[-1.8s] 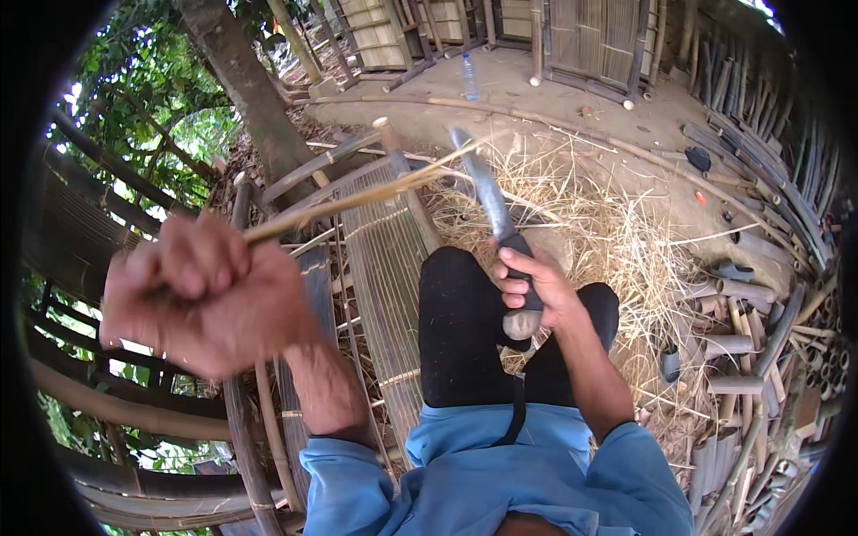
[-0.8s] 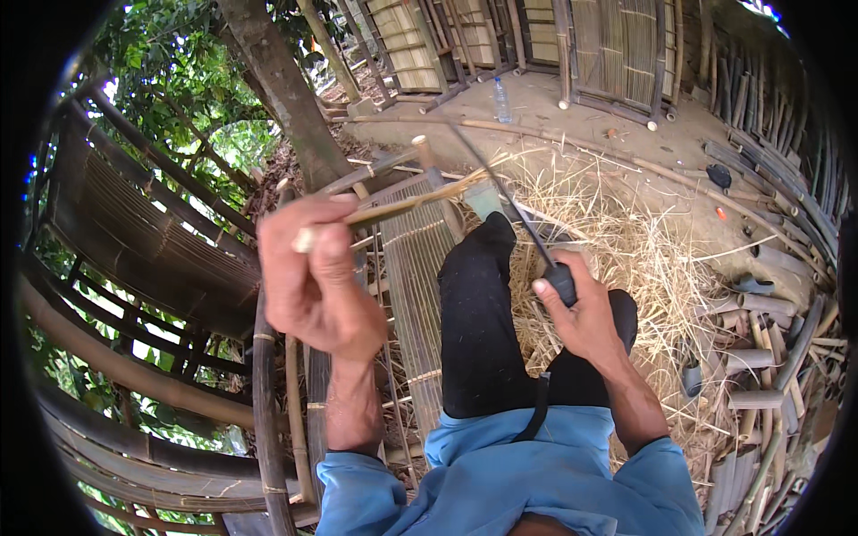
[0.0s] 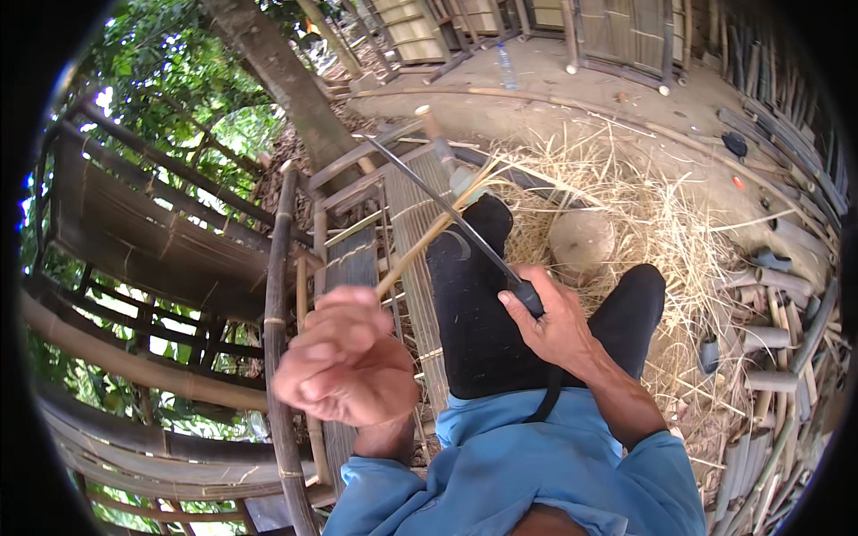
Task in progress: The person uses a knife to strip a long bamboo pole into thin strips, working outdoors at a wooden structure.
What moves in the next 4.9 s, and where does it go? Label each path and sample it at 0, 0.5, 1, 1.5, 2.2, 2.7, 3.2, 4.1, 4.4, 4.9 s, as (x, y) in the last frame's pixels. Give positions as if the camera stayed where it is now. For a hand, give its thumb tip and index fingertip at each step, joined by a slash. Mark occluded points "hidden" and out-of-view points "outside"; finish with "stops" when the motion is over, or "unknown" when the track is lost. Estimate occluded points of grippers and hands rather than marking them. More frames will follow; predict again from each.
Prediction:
large knife with black handle: (472, 234) (410, 290) (398, 258) (359, 296) (423, 266) (438, 268) (446, 245) (430, 258) (437, 264) (439, 245)
long green-backed bamboo strip: (426, 239) (426, 267) (411, 263) (423, 269) (453, 244) (475, 235) (442, 265) (430, 250) (445, 248) (432, 241)
left hand: (312, 401)/(323, 350) (373, 374)/(367, 353) (371, 342)/(363, 342) (385, 366)/(346, 360) (386, 363)/(346, 357) (390, 348)/(368, 357) (386, 359)/(350, 355) (372, 365)/(330, 356) (373, 346)/(338, 337) (358, 348)/(337, 348)
right hand: (504, 297)/(514, 271) (467, 324)/(477, 302) (479, 330)/(496, 303) (459, 367)/(474, 340) (501, 325)/(513, 311) (517, 319)/(519, 301) (506, 305)/(517, 292) (491, 317)/(495, 303) (499, 316)/(503, 299) (508, 287)/(513, 272)

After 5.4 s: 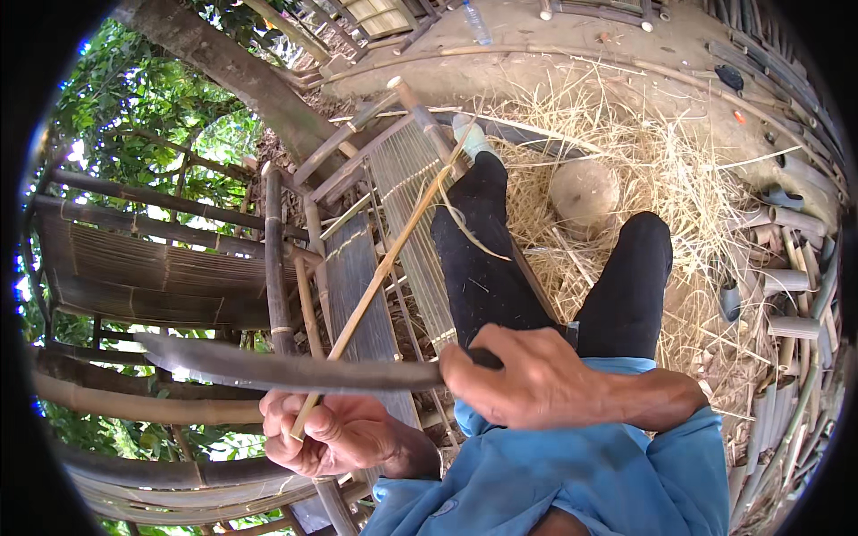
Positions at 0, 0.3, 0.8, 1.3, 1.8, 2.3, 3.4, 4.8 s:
large knife with black handle: (335, 375) (382, 274) (479, 226) (409, 268) (480, 222) (406, 287) (381, 309) (450, 169)
long green-backed bamboo strip: (381, 272) (371, 262) (371, 285) (380, 277) (385, 280) (385, 285) (389, 265) (370, 240)
left hand: (307, 419)/(295, 421) (303, 422)/(297, 429) (298, 418)/(289, 430) (322, 423)/(297, 424) (312, 423)/(292, 425) (340, 421)/(307, 408) (308, 393)/(304, 410) (274, 372)/(272, 323)
right hand: (459, 363)/(470, 348) (466, 338)/(473, 324) (499, 279)/(504, 261) (469, 319)/(476, 310) (506, 257)/(511, 246) (481, 316)/(489, 307) (472, 340)/(474, 326) (457, 222)/(480, 204)

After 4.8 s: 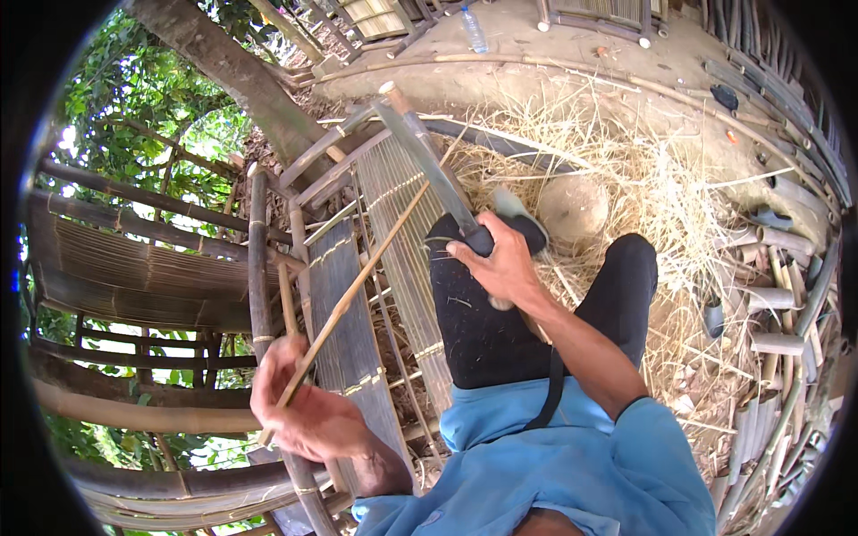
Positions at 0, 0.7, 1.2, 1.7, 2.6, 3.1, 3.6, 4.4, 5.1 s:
large knife with black handle: (445, 192) (472, 144) (408, 151) (332, 144) (331, 244) (343, 259) (349, 228) (341, 251) (404, 452)
long green-backed bamboo strip: (362, 277) (339, 171) (357, 234) (349, 235) (331, 266) (359, 296) (362, 283) (347, 309) (420, 474)
left hand: (265, 418)/(259, 364) (209, 264)/(240, 246) (241, 408)/(259, 390) (402, 391)/(434, 374) (388, 411)/(398, 419) (420, 416)/(424, 418) (402, 376)/(408, 376) (371, 397)/(379, 404) (465, 526)/outside
right hand: (451, 249)/(475, 229) (458, 157)/(471, 164) (404, 172)/(411, 173) (327, 171)/(334, 162) (336, 269)/(342, 255) (348, 287)/(354, 277) (347, 250)/(357, 246) (341, 272)/(349, 267) (417, 427)/(407, 431)

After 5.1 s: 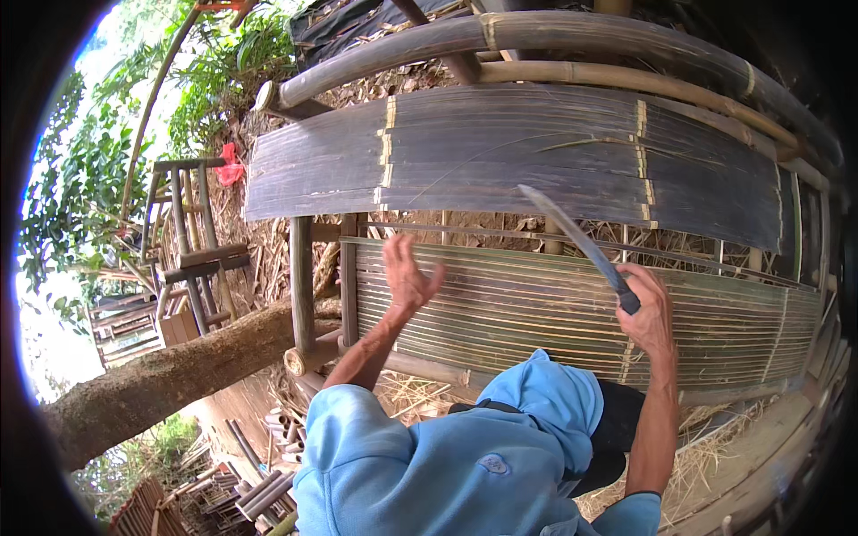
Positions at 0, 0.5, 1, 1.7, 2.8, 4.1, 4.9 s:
large knife with black handle: (593, 251) (574, 240) (585, 243) (594, 246) (801, 308) (737, 348) (761, 432)
long green-backed bamboo strip: (550, 257) (540, 251) (528, 257) (546, 248) hidden hidden hidden
thin dark bamboo strip: (543, 236) (543, 236) (543, 236) (543, 236) (710, 249) (592, 253) (742, 277)
left hand: (437, 260)/(413, 234) (381, 247)/(364, 231) (396, 241)/(383, 232) (414, 252)/(386, 223) (624, 243)/(621, 227) (612, 254)/(602, 253) (728, 244)/(735, 238)
right hand: (623, 304)/(625, 286) (615, 288)/(614, 266) (631, 299)/(630, 273) (631, 291)/(633, 274) (783, 325)/(798, 317) (719, 374)/(739, 346) (736, 452)/(747, 447)

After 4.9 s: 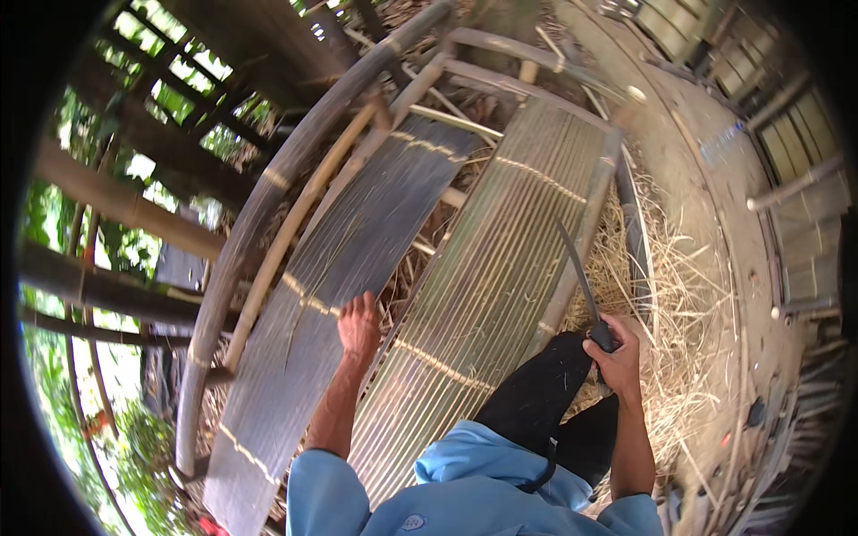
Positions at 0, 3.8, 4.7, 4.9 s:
large knife with black handle: (587, 292) (730, 483) hidden hidden
right hand: (587, 341)/(599, 314) (688, 510)/(698, 503) unknown

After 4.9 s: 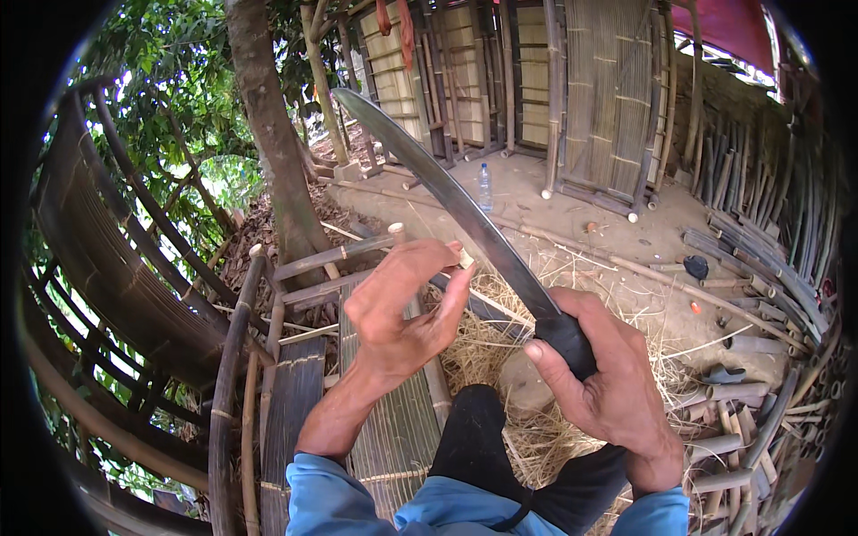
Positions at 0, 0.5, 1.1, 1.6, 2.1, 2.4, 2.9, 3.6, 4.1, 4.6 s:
large knife with black handle: (483, 234) (433, 252) (414, 245) (438, 273) (421, 298) (416, 300) (397, 293) (401, 272) (487, 295) (587, 134)
long pale bamboo strip: (461, 259) (431, 274) (379, 274) (427, 261) (408, 303) (408, 311) (407, 305) (417, 299) (498, 257) (589, 71)
left hand: (461, 267)/(451, 250) (435, 282)/(422, 262) (346, 248)/(345, 223) (420, 123)/(411, 147) (388, 318)/(384, 352) (379, 334)/(383, 362) (376, 334)/(385, 358) (382, 334)/(398, 336) (463, 289)/(464, 284) (582, 44)/(587, 22)
right hand: (533, 355)/(549, 297) (500, 370)/(508, 310) (493, 343)/(510, 312) (469, 326)/(483, 301) (452, 351)/(461, 335) (432, 374)/(443, 356) (432, 360)/(450, 334) (432, 360)/(460, 326) (484, 326)/(499, 307) (608, 180)/(606, 163)

